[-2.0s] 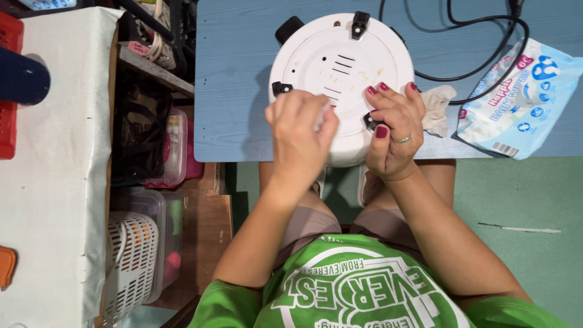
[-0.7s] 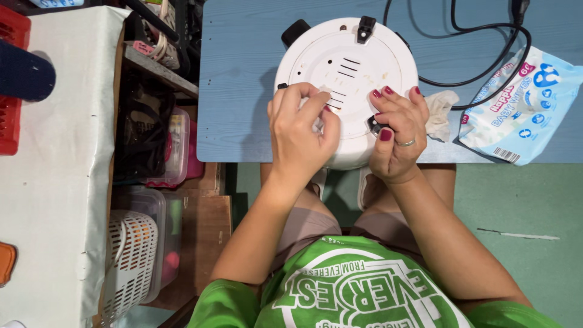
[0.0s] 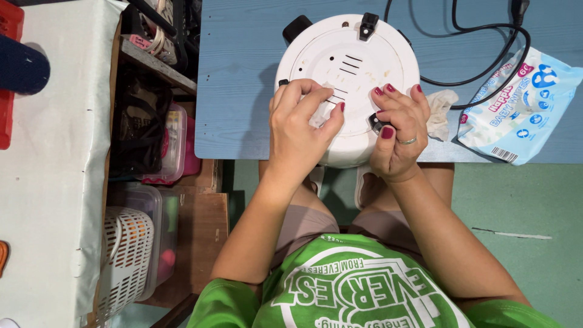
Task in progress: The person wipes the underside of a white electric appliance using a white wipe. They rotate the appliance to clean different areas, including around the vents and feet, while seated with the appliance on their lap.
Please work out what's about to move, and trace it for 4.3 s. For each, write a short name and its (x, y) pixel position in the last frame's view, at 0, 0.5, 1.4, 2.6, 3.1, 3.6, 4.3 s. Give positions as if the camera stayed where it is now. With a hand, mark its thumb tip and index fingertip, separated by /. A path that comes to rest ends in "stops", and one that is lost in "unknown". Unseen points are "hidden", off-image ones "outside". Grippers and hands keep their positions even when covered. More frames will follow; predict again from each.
white round electric cooker: (347, 85) (344, 87) (339, 91) (340, 92) (332, 89) (331, 89) (299, 103)
white wet wipe: (322, 111) (330, 93) (344, 63) (284, 47) (310, 146) (300, 97) (314, 150)
left hand: (336, 109)/(329, 92) (352, 134)/(366, 114) (299, 78)/(337, 69) (261, 50)/(290, 33) (343, 201)/(308, 153) (300, 147)/(293, 102) (262, 171)/(315, 122)
right hand: (386, 124)/(381, 117) (386, 124)/(381, 118) (385, 127)/(382, 114) (384, 129)/(381, 116) (382, 126)/(381, 115) (379, 128)/(378, 114) (312, 188)/(334, 147)

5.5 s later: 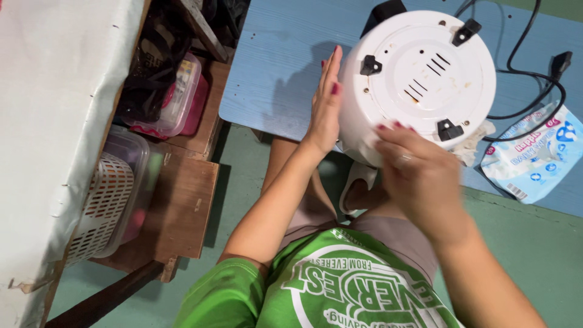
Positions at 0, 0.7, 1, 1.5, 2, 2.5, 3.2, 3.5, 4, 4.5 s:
white round electric cooker: (417, 86) (420, 83) (422, 82) (422, 86) (419, 85) (425, 85) (433, 85) (434, 86) (434, 87) (440, 86)
white wet wipe: (375, 146) (360, 108) (360, 117) (353, 114) (337, 100) (351, 82) (380, 80) (382, 78) (348, 47) (343, 89)
left hand: (339, 87)/(336, 49) (386, 159)/(336, 67) (377, 155)/(331, 68) (377, 155)/(333, 79) (338, 107)/(335, 90) (358, 87)/(348, 69) (374, 86)/(369, 74) (378, 93)/(376, 83) (343, 62)/(348, 50) (344, 100)/(343, 106)
right hand: (387, 152)/(377, 145) (368, 95)/(361, 86) (377, 116)/(366, 91) (374, 118)/(368, 93) (378, 118)/(364, 106) (403, 91)/(401, 71) (398, 94)/(402, 71) (399, 93)/(403, 69) (401, 93)/(400, 72) (388, 84)/(425, 40)

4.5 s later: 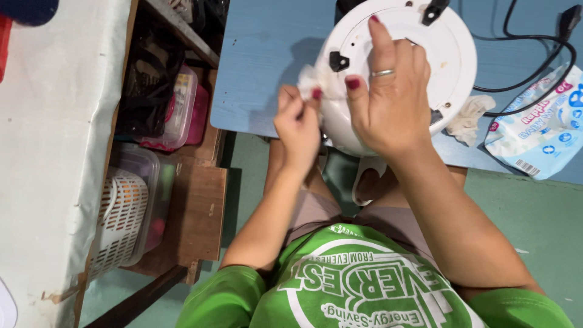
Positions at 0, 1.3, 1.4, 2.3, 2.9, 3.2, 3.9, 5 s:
white round electric cooker: (399, 71) (394, 81) (395, 83) (388, 82) (385, 84) (385, 81) (384, 77) (391, 81)
white wet wipe: (317, 84) (381, 22) (365, 38) (321, 43) (418, 3) (397, 69) (362, 26) outside
left hand: (319, 95)/(320, 101) (365, 27)/(363, 18) (353, 37)/(354, 29) (381, 127)/(382, 107) (376, 128)/(384, 104) stops
right hand: (349, 75)/(378, 27) (365, 98)/(363, 68) (368, 94)/(366, 68) (348, 56)/(321, 47) (451, 16)/(438, 5) (443, 86)/(423, 72) (399, 37)/(371, 29) outside

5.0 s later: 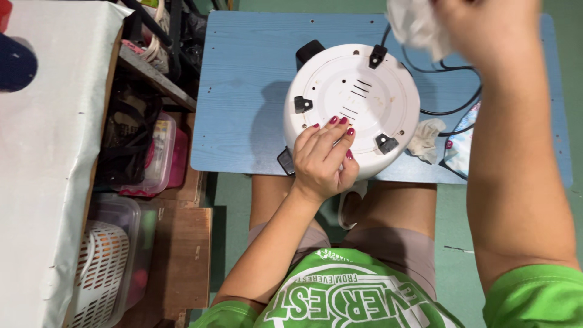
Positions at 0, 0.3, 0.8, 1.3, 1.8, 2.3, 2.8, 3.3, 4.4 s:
white wet wipe: (419, 26) (389, 66) (417, 56) (396, 62) (413, 45) (391, 125) (388, 58) (405, 144) (401, 144)
right hand: outside (395, 64)/(397, 50) (423, 45)/(421, 32) (391, 76)/(397, 74) (430, 48)/(420, 35) (417, 141)/(397, 131) (419, 61)/(397, 56) (425, 158)/(413, 150) (411, 161)/(400, 154)

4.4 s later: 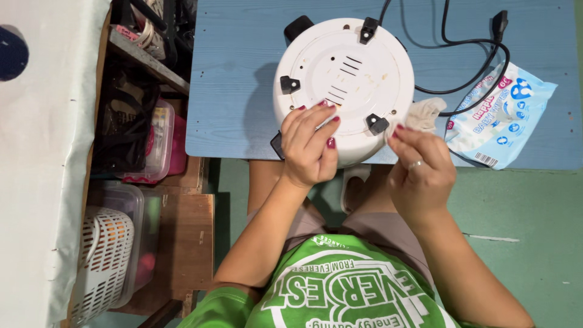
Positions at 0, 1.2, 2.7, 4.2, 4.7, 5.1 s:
white round electric cooker: (343, 88) (342, 83) (344, 86) (348, 88) (355, 84) (355, 79)
white wet wipe: (393, 130) (338, 116) (404, 115) (386, 117) (328, 136) (396, 119)
left hand: (330, 141)/(334, 120) (308, 115)/(298, 95) (307, 118)/(297, 97) (311, 120)/(301, 98) (314, 119)/(304, 97) (323, 112)/(307, 96)
right hand: (404, 148)/(391, 140) (364, 121)/(348, 118) (392, 119)/(410, 106) (397, 133)/(387, 122) (346, 148)/(332, 135) (399, 138)/(391, 127)

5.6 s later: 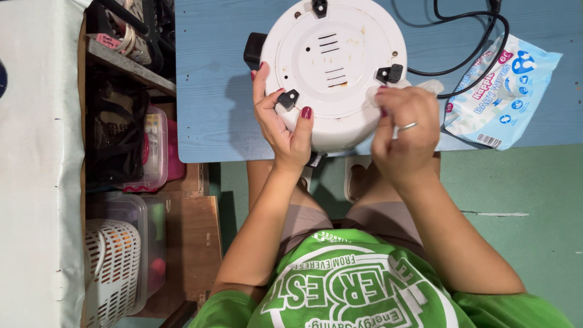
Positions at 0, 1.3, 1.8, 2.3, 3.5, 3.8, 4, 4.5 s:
white round electric cooker: (332, 70) (335, 70) (335, 69) (339, 71) (328, 85) (335, 83) stops
white wet wipe: (375, 97) (413, 92) (400, 64) (392, 81) (300, 33) (273, 87) hidden hidden
left hand: (308, 108)/(282, 90) (307, 109)/(284, 92) (308, 108)/(285, 91) (310, 109)/(287, 91) (309, 114)/(246, 89) (315, 111)/(246, 90) (314, 110)/(242, 92) (314, 110)/(252, 85)
right hand: (389, 111)/(380, 96) (411, 91)/(410, 83) (413, 75)/(410, 63) (411, 88)/(404, 75) (305, 29)/(300, 26) (290, 82)/(263, 83) (283, 44)/(258, 44) (285, 52)/(262, 60)

